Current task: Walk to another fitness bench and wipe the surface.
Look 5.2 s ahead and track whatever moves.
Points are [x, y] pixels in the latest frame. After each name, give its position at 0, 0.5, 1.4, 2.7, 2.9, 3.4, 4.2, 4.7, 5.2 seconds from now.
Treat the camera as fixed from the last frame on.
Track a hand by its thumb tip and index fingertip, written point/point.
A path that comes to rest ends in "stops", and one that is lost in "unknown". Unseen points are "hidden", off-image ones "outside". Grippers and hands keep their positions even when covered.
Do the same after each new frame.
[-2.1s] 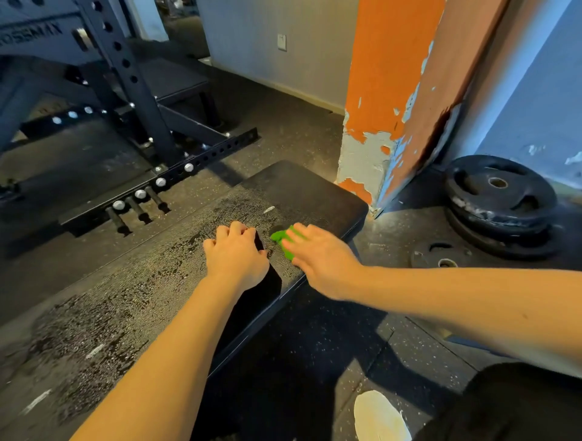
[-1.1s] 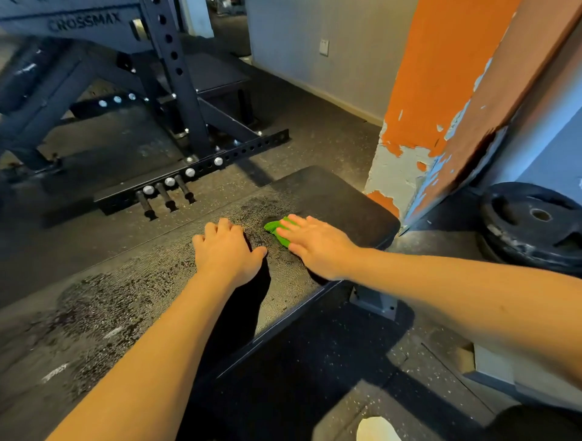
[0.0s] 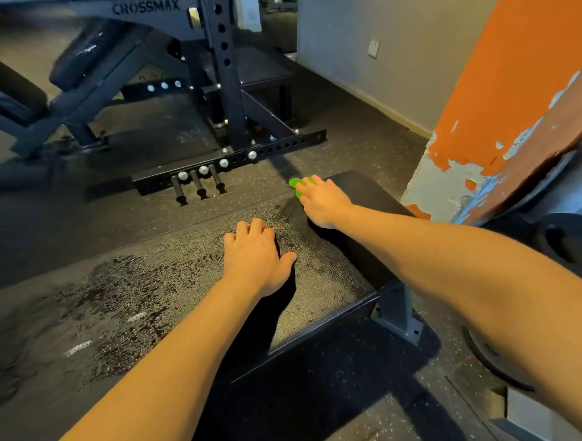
green and gray towel: [298, 187] [299, 186] [350, 223] [298, 245] [321, 207] [277, 232] [236, 210] [217, 217] [233, 255]
left hand: [297, 249]/[270, 231] [296, 249]/[270, 231] [297, 256]/[280, 241] [294, 267]/[281, 243] [282, 275]/[255, 257] [281, 275]/[255, 256] [237, 299]/[204, 279] [236, 298]/[203, 280] [238, 301]/[205, 285]
right hand: [306, 196]/[297, 182] [304, 195]/[293, 181] [360, 235]/[351, 212] [305, 261]/[296, 233] [328, 222]/[323, 201] [288, 241]/[272, 220] [241, 214]/[234, 200] [223, 222]/[215, 209] [243, 259]/[228, 248]

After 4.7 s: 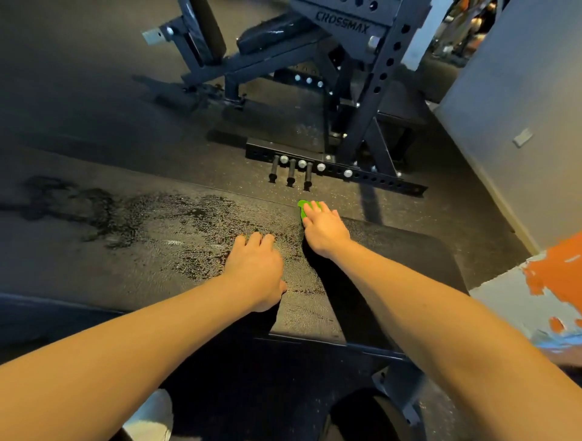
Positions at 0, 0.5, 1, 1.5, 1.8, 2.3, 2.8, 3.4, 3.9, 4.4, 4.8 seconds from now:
green and gray towel: [306, 210] [304, 246] [319, 281] [335, 292] [336, 288] [351, 264] [358, 304] [360, 313] [330, 274] [318, 257] [302, 234]
left hand: [291, 279]/[273, 250] [291, 283]/[272, 255] [310, 257]/[306, 255] [319, 292]/[313, 287] [297, 274]/[293, 254] [282, 283]/[277, 255] [282, 292]/[280, 260] [281, 296]/[278, 262] [261, 284]/[253, 249] [247, 270]/[233, 239] [242, 262]/[226, 234]
right hand: [309, 216]/[307, 202] [311, 254]/[303, 239] [327, 250]/[310, 250] [353, 287]/[355, 264] [321, 290]/[344, 263] [350, 275]/[351, 259] [355, 317]/[356, 289] [354, 327]/[360, 301] [321, 282]/[328, 258] [301, 265]/[305, 243] [299, 243]/[301, 222]

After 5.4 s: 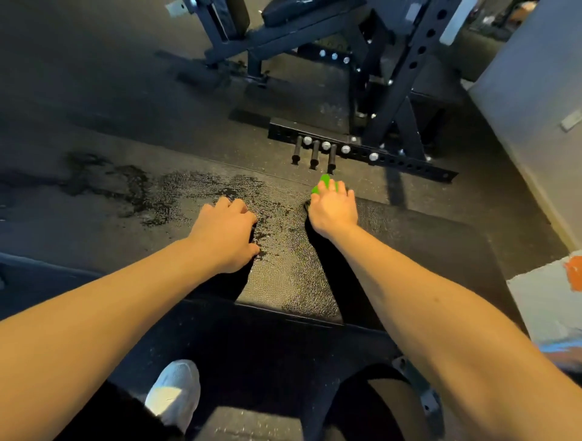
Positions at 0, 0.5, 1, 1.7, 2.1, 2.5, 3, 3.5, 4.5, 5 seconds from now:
green and gray towel: [324, 186] [312, 180] [314, 196] [265, 251] [283, 280] [287, 299] [255, 253] [255, 226] [244, 199] [249, 186]
left hand: [263, 245]/[254, 216] [256, 244]/[245, 214] [254, 246]/[239, 217] [249, 258]/[236, 223] [242, 275]/[231, 235] [226, 274]/[216, 236] [211, 266]/[203, 241] [226, 245]/[207, 216] [214, 244]/[212, 217] [215, 249]/[205, 217]
right hand: [315, 194]/[321, 184] [307, 188]/[313, 180] [308, 208]/[311, 191] [261, 265]/[258, 236] [276, 316]/[271, 277] [293, 325]/[274, 300] [262, 272]/[248, 243] [259, 243]/[250, 218] [238, 216]/[238, 191] [241, 202]/[246, 182]

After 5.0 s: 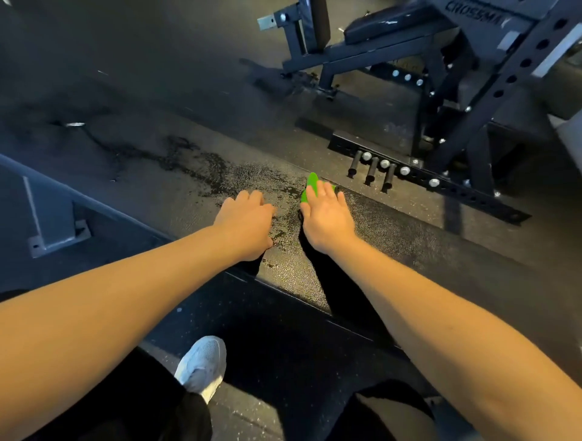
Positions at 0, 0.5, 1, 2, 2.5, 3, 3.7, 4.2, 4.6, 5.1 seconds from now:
green and gray towel: [313, 188] [295, 256] [279, 274] [294, 213] [300, 185] [285, 180] [253, 238] [287, 186] [287, 177] [264, 209]
left hand: [274, 240]/[270, 209] [250, 241]/[247, 217] [235, 230]/[230, 214] [242, 224]/[235, 203] [246, 233]/[239, 208] [247, 235]/[240, 210] [234, 231]/[241, 213] [233, 231]/[241, 214] [235, 230]/[242, 212] [229, 215]/[234, 201]
right hand: [303, 202]/[310, 184] [292, 274]/[287, 242] [283, 294]/[269, 270] [288, 230]/[287, 210] [294, 200]/[296, 183] [284, 195]/[284, 176] [253, 260]/[243, 234] [280, 207]/[280, 189] [273, 189]/[286, 173] [246, 217]/[265, 199]

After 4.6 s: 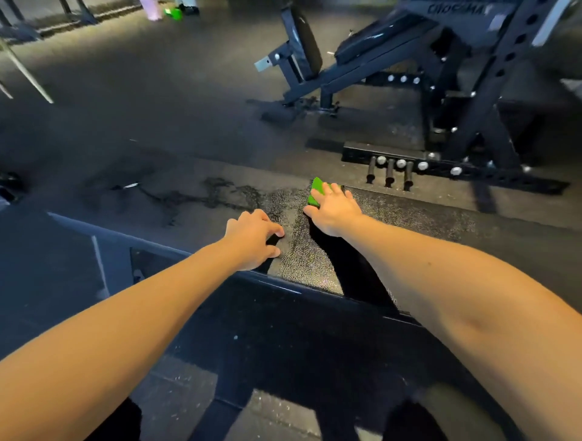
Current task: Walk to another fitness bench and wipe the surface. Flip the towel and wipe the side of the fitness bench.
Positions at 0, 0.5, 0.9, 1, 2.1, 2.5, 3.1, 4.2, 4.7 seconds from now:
green and gray towel: [316, 192] [302, 224] [333, 265] [320, 261] [236, 344] [229, 365] [230, 352] [242, 348] [234, 355]
left hand: [281, 248]/[283, 231] [273, 235]/[274, 223] [261, 250]/[270, 224] [260, 244]/[271, 222] [216, 336]/[214, 325] [226, 366]/[230, 362] [227, 307]/[220, 322] [241, 332]/[244, 325] [225, 339]/[230, 325]
right hand: [306, 206]/[314, 189] [288, 234]/[301, 215] [321, 275]/[338, 257] [301, 268]/[320, 253] [256, 317]/[244, 322] [230, 354]/[232, 342] [238, 377]/[242, 378] [237, 378]/[249, 352] [264, 352]/[260, 367]

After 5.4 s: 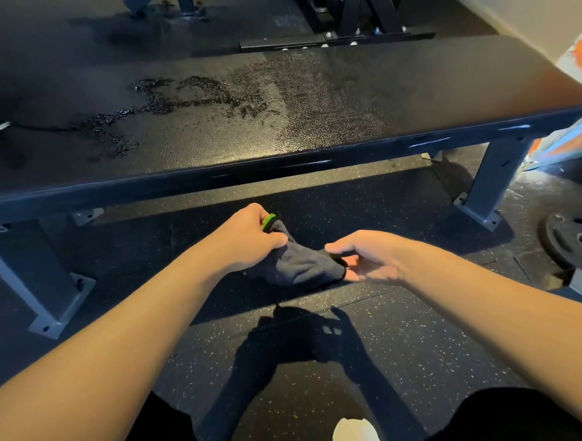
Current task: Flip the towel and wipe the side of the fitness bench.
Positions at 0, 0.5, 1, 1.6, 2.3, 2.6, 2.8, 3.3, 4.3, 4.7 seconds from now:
green and gray towel: [296, 260] [301, 267] [298, 251] [312, 256] [299, 252] [319, 231] [333, 180] [296, 134] [241, 114] [227, 100]
left hand: [285, 232]/[275, 227] [264, 226]/[263, 228] [281, 234]/[263, 221] [292, 229]/[280, 239] [293, 236]/[299, 239] [281, 210]/[289, 195] [272, 173]/[275, 160] [228, 134]/[199, 115] [201, 134]/[172, 103] [203, 135]/[172, 104]
right hand: [325, 256]/[323, 253] [335, 281]/[329, 257] [327, 262]/[326, 237] [325, 248]/[335, 256] [316, 254]/[313, 238] [320, 211]/[316, 210] [332, 156]/[345, 166] [298, 124]/[290, 113] [260, 122]/[234, 91] [235, 111]/[219, 82]

